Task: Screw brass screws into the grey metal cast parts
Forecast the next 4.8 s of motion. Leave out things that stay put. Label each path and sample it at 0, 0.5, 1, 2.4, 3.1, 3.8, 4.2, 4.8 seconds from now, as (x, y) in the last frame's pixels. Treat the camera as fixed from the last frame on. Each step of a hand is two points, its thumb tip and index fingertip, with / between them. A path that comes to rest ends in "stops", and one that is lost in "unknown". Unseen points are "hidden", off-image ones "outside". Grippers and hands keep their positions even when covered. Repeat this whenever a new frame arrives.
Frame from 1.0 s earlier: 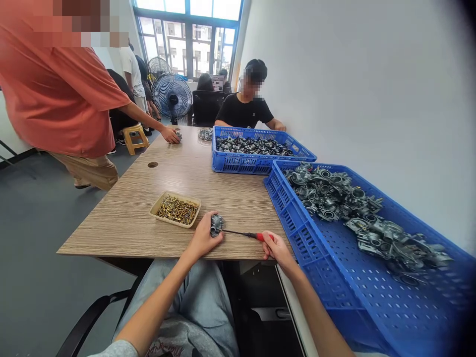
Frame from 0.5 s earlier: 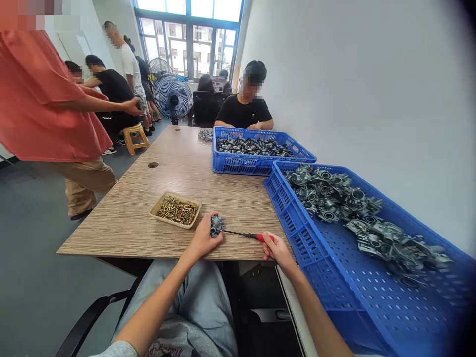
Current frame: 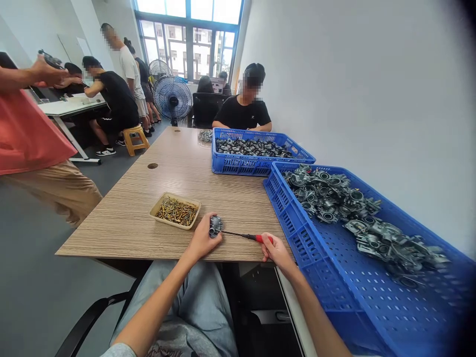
left hand: (219, 233)/(218, 215) (218, 233)/(216, 214) (210, 219)/(211, 216) (216, 222)/(214, 218) stops
right hand: (262, 234)/(263, 245) (263, 234)/(261, 241) (262, 236)/(256, 232) (258, 239)/(254, 237) (259, 240)/(255, 238) (258, 238)/(263, 246) stops

